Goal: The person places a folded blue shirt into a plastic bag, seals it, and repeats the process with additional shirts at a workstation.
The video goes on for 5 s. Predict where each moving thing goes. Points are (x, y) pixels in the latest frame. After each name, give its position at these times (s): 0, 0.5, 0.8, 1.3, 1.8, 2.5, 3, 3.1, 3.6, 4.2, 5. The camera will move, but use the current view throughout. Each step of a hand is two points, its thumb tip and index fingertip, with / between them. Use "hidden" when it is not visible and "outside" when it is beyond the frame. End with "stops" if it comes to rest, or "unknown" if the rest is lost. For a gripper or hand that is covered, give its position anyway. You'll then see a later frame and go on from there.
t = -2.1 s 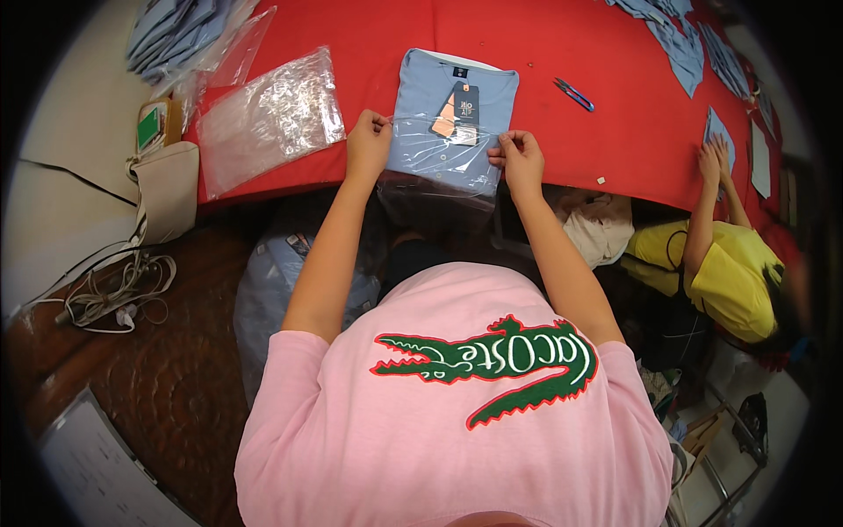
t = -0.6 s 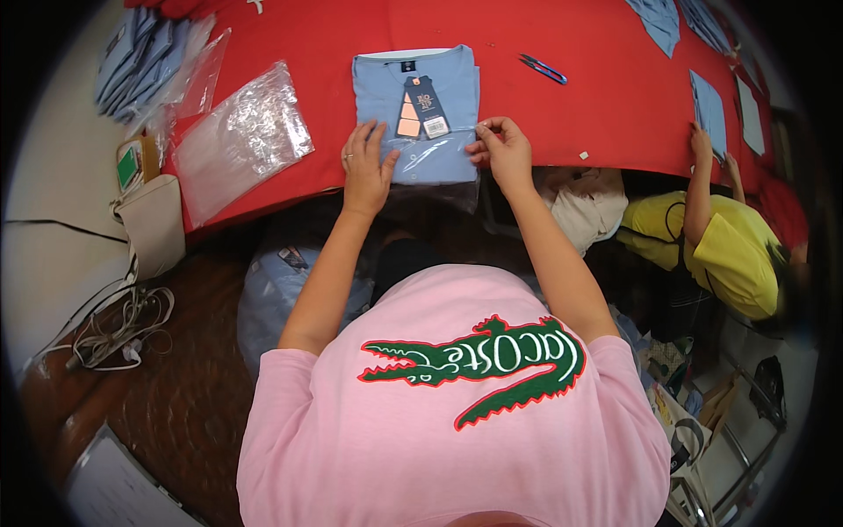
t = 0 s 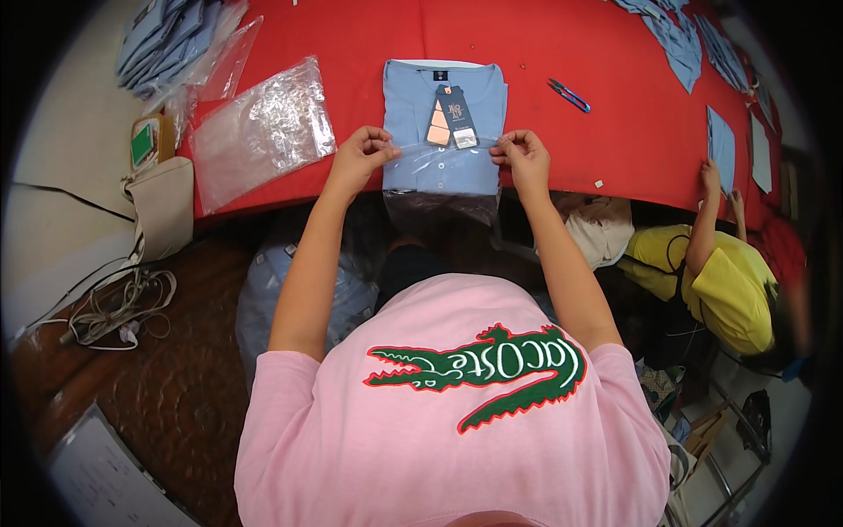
clear plastic bag: (443, 182) (437, 171) (440, 175) (441, 174) (436, 165) (428, 165) (429, 167) (429, 168) (441, 178) (432, 178) (427, 181)
left hand: (394, 152)/(389, 140) (385, 131)/(377, 118) (390, 136)/(387, 129) (408, 142)/(407, 140) (408, 119)/(405, 117) (410, 115)/(412, 118) (410, 132)/(413, 130) (408, 146)/(417, 142) (414, 184)/(434, 172) (439, 197)/(443, 188) (446, 202)/(451, 185)
right hand: (502, 135)/(503, 137) (500, 139)/(501, 140) (505, 140)/(506, 141) (453, 81)/(461, 62) (443, 87)/(442, 72) (472, 141)/(468, 144) (499, 136)/(498, 156) (497, 150)/(497, 166) (500, 178)/(501, 171) (492, 199)/(489, 192) (486, 203)/(488, 198)

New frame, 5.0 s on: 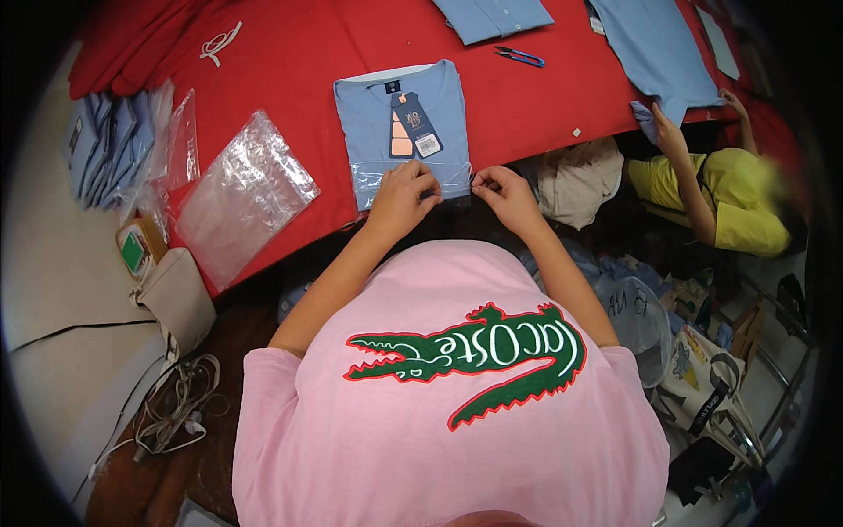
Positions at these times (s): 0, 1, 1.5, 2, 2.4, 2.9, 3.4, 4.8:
clear plastic bag: (415, 188) (422, 182) (420, 182) (418, 180) (422, 167) (419, 170) (411, 156) (407, 148)
left hand: (439, 201)/(439, 184) (418, 174)/(410, 168) (419, 163)/(416, 158) (402, 156)/(403, 158) (393, 132)/(391, 132) (395, 137)/(395, 136) (393, 131)/(393, 128) (351, 138)/(349, 136)
right hand: (476, 189)/(477, 183) (481, 152)/(481, 148) (478, 143)/(477, 126) (478, 137)/(478, 126) (474, 120)/(476, 109) (460, 124)/(456, 104) (435, 108)/(436, 121) (450, 113)/(448, 112)

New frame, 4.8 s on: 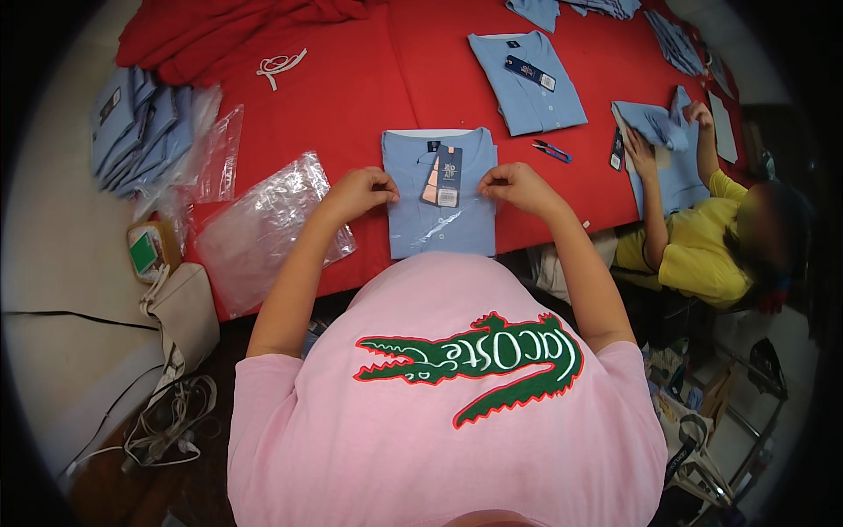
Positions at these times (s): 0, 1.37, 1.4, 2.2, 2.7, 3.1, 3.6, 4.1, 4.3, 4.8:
folded blue shirt: (441, 192) (443, 66) (440, 71) (424, 178) (421, 159) (417, 149) (417, 149) (411, 160) stops
clear plastic bag: (443, 221) (454, 79) (453, 91) (428, 205) (424, 177) (423, 163) (424, 185) (416, 167) stops
left hand: (394, 201)/(391, 198) (363, 109)/(355, 110) (362, 123)/(354, 125) (414, 170)/(411, 143) (427, 137)/(427, 106) (422, 227)/(424, 182) (406, 274)/(411, 244) (383, 197)/(387, 212) (380, 192)/(375, 203) (438, 184)/(433, 149)
right hand: (486, 195)/(484, 193) (561, 95)/(557, 74) (559, 108)/(555, 87) (465, 168)/(464, 143) (428, 131)/(431, 101) (452, 213)/(438, 180) (492, 251)/(472, 237) (467, 170)/(469, 179) (461, 165)/(471, 171) (445, 208)/(443, 170)

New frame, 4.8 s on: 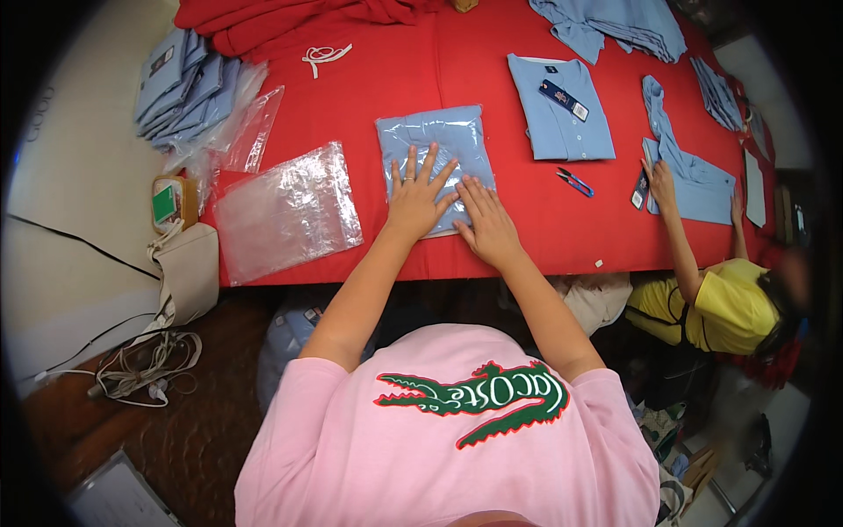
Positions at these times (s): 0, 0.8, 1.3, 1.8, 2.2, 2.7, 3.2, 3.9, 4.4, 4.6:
folded blue shirt: (436, 169) (427, 189) (319, 197) (116, 52) (148, 49) hidden hidden hidden hidden hidden
clear plastic bag: (436, 169) (427, 189) (319, 197) (116, 52) (148, 49) hidden hidden hidden hidden hidden
clear plastic bag: hidden hidden hidden hidden (296, 214) (285, 212) (298, 161) (379, 173) (454, 198) (470, 200)
stack of clear plastic bags: (287, 212) (287, 212) (287, 212) (287, 212) (287, 212) (287, 212) (287, 212) (313, 203) stops
left hand: (455, 195)/(456, 160) (418, 246)/(412, 205) (311, 222)/(315, 208) (112, 64)/(122, 57) (241, 116)/(234, 111) (291, 214)/(290, 217) (260, 175)/(250, 158) (372, 163)/(363, 128) (375, 170)/(367, 139) (375, 175)/(369, 142)
right hand: (458, 219)/(461, 181) (474, 215)/(467, 207) (399, 152)/(389, 107) (397, 191)/(408, 160) (371, 217)/(373, 188) (344, 197)/(347, 187) (362, 123)/(363, 114) (444, 165)/(459, 150) (495, 236)/(480, 249) (512, 232)/(497, 239)

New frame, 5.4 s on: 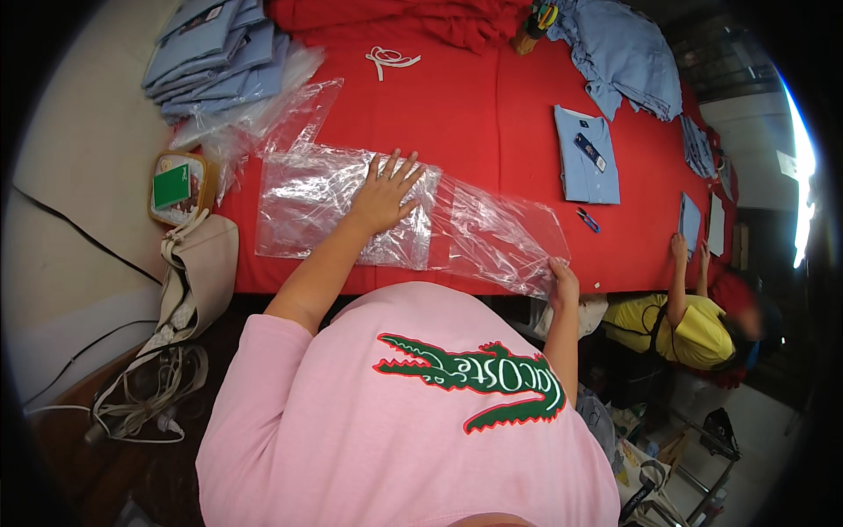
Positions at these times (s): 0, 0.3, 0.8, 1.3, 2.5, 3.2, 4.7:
clear plastic bag: (498, 237) (492, 257) (565, 287) (554, 212) (538, 269) (574, 285) (449, 331)
folded blue shirt: (586, 157) (586, 157) (586, 157) (586, 157) (584, 160) (465, 248) (471, 256)
blue thread snips: (587, 220) (587, 220) (587, 220) (587, 220) (587, 220) (587, 220) (562, 211)
navy hang tag: (590, 152) (590, 152) (590, 152) (590, 152) (587, 152) (467, 243) (476, 255)
left hand: (417, 201)/(424, 167) (416, 198)/(420, 163) (368, 179)/(348, 148) (439, 180)/(459, 200) (560, 166)/(544, 164) (436, 280)/(425, 267) (483, 301)/(473, 271)
right hand: (552, 258)/(550, 259) (538, 307)/(531, 310) (618, 344)/(616, 339) (516, 276)/(523, 271) (556, 305)/(554, 290) (597, 287)/(599, 291) (564, 230)/(560, 221)

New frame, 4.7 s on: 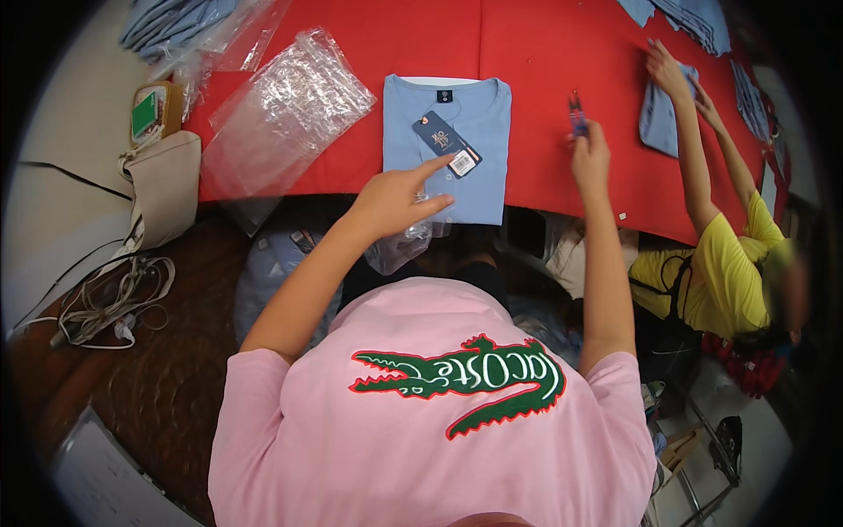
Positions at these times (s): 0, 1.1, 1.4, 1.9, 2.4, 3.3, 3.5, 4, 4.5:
clear plastic bag: (406, 235) (411, 237) (413, 237) (399, 238) (401, 238) (425, 209) (432, 205) (438, 208) (417, 213)
blue thread snips: (577, 115) (485, 140) (510, 109) (488, 111) (474, 146) (478, 136) (488, 146) (494, 149) (460, 127)
navy hang tag: (447, 144) (447, 144) (447, 144) (447, 144) (442, 146) (488, 72) stops
left hand: (450, 200)/(445, 165) (462, 199)/(463, 151) (456, 205)/(459, 158) (438, 198)/(449, 166) (431, 204)/(445, 188) (456, 149)/(463, 156) (458, 141)/(467, 157) (463, 149)/(465, 163) (439, 151)/(428, 138)
right hand: (579, 135)/(575, 125) (482, 142)/(494, 148) (496, 118)/(501, 120) (473, 109)/(475, 110) (454, 167)/(471, 161) (470, 143)/(472, 134) (479, 148)/(480, 138) (478, 150)/(483, 141) (448, 141)/(451, 135)

